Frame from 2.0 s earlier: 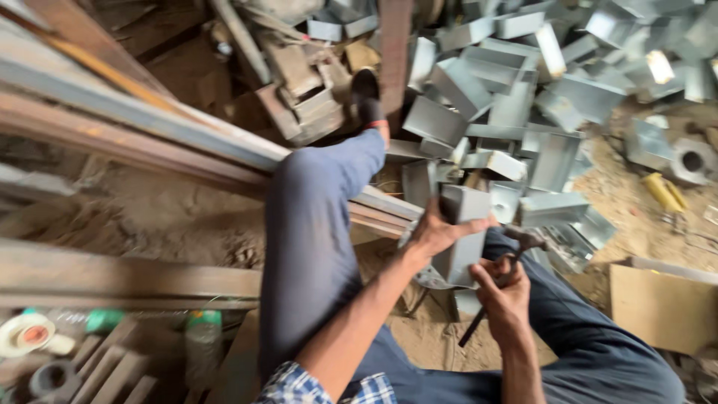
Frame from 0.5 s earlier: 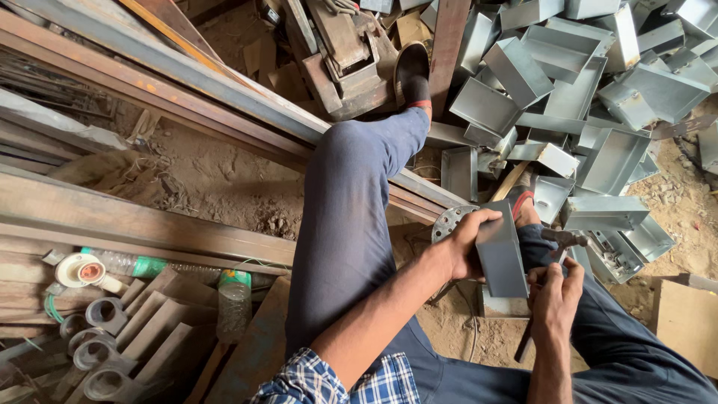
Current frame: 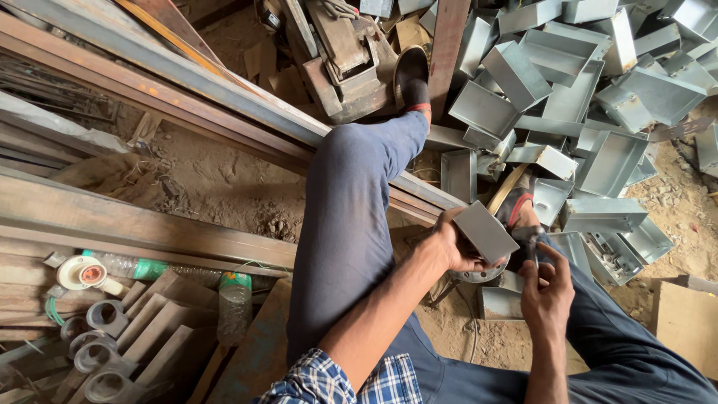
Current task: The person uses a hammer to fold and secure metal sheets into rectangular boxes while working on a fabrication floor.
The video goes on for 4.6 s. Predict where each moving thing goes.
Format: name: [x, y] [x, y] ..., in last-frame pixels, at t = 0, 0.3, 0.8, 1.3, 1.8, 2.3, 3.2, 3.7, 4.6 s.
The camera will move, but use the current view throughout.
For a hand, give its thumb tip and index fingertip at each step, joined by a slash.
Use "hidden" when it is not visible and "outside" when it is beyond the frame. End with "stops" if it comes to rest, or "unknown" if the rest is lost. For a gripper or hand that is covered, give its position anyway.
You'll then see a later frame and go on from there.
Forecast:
gray sheet-metal box: [484, 236] [481, 235] [479, 236] [481, 235] [477, 233] [479, 244] [506, 224] [531, 204] [515, 214]
small ball-peen hammer: [535, 275] [524, 275] [528, 267] [528, 270] [524, 270] [535, 283] [567, 276] [564, 276] [553, 277]
left hand: [468, 210]/[496, 230] [468, 211]/[497, 231] [470, 211]/[497, 233] [470, 210]/[496, 232] [466, 210]/[494, 235] [478, 209]/[509, 225] [513, 236]/[495, 176] [524, 247]/[506, 168] [524, 233]/[498, 163]
right hand: [531, 263]/[540, 247] [515, 266]/[523, 245] [520, 261]/[525, 236] [518, 259]/[523, 235] [512, 262]/[517, 238] [519, 262]/[517, 237] [564, 266]/[582, 248] [573, 284]/[573, 283] [568, 280]/[564, 283]

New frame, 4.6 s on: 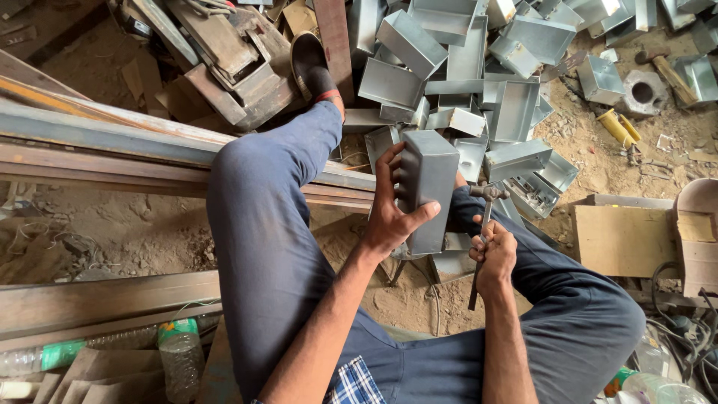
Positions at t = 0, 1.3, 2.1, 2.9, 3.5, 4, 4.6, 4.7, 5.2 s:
gray sheet-metal box: [426, 191] [416, 216] [413, 210] [414, 208] [422, 208] [417, 210] [416, 209] [417, 211] [432, 236]
small ball-peen hammer: [482, 236] [474, 228] [472, 219] [470, 215] [476, 215] [476, 221] [463, 222] [470, 227] [503, 235]
left hand: [437, 209]/[401, 144] [424, 235]/[399, 194] [420, 219]/[407, 198] [418, 221]/[407, 200] [421, 218]/[413, 204] [419, 222]/[411, 198] [420, 222]/[410, 195] [428, 227]/[411, 194] [449, 244]/[427, 217]
right hand: [496, 234]/[492, 238] [468, 225]/[470, 200] [463, 210]/[466, 193] [467, 206]/[466, 184] [469, 205]/[467, 187] [467, 211]/[464, 187] [451, 211]/[448, 188] [458, 220]/[453, 195] [499, 228]/[504, 205]

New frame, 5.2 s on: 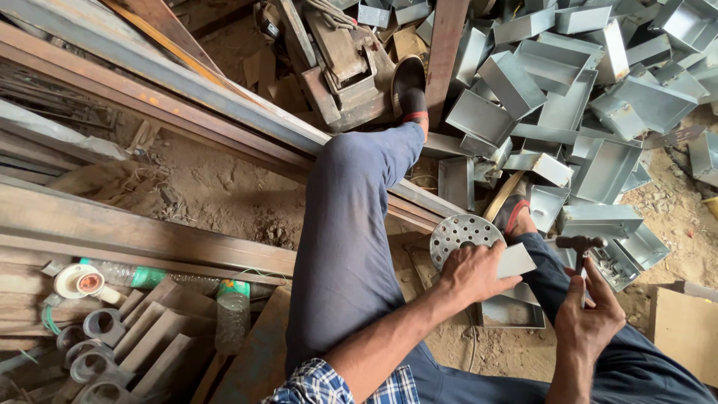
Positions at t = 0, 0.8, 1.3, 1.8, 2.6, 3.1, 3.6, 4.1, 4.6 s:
gray sheet-metal box: [498, 268] [498, 250] [482, 237] [475, 234] [497, 203] [496, 203] [497, 245] [487, 267] [483, 252]
small ball-peen hammer: [581, 286] [584, 286] [564, 268] [560, 266] [555, 285] [553, 282] [547, 284] stops
left hand: [515, 280]/[497, 248] [511, 280]/[506, 233] [480, 269]/[472, 201] [475, 264]/[463, 206] [507, 233]/[471, 178] [519, 233]/[472, 183] [514, 244]/[476, 216] [507, 270]/[474, 246] [513, 269]/[487, 233]
right hand: [578, 277]/[589, 256] [580, 274]/[592, 252] [560, 258]/[570, 233] [558, 256]/[570, 229] [549, 278]/[561, 257] [546, 273]/[558, 254] [542, 277]/[552, 256] stops

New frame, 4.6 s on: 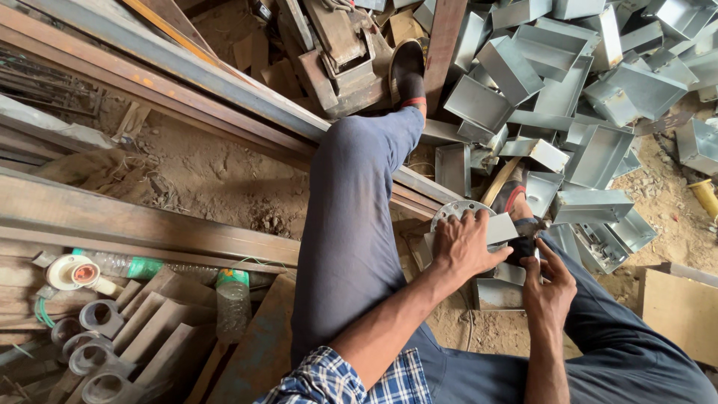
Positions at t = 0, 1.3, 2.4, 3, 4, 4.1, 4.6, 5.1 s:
gray sheet-metal box: [477, 238] [483, 235] [474, 233] [474, 228] [482, 225] [483, 226] [483, 230] [499, 243]
small ball-peen hammer: [537, 264] [544, 259] [550, 253] [542, 265] [579, 280] [565, 278] [564, 284] [559, 300]
left hand: [506, 253]/[480, 219] [483, 246]/[483, 219] [477, 225]/[481, 213] [474, 221]/[483, 198] [496, 204]/[471, 181] [496, 205]/[471, 182] [501, 224]/[475, 213] [525, 247]/[492, 204]
right hand: [531, 258]/[541, 238] [540, 251]/[544, 224] [555, 239]/[567, 212] [533, 248]/[541, 220] [572, 264]/[593, 245] [564, 266]/[583, 243] [562, 272]/[580, 254] [570, 278]/[572, 275]

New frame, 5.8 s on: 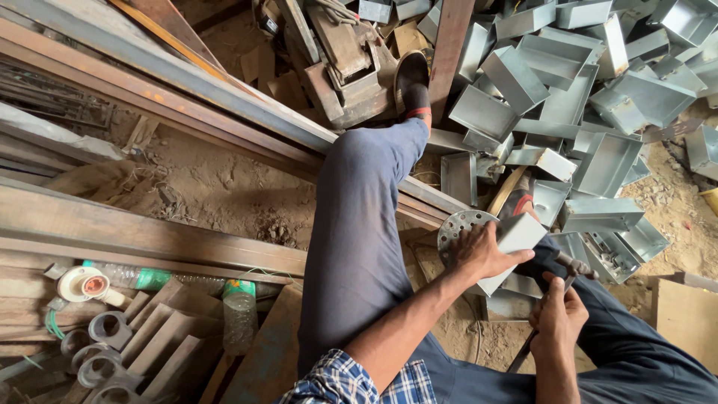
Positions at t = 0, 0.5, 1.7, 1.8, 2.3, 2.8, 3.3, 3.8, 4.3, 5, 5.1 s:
small ball-peen hammer: [553, 303] [537, 310] [535, 310] stops
right hand: [557, 279]/[543, 277] [551, 290]/[542, 284] [548, 286]/[539, 282] [549, 285]/[537, 283] [547, 285]/[533, 281] [544, 284]/[529, 280] stops

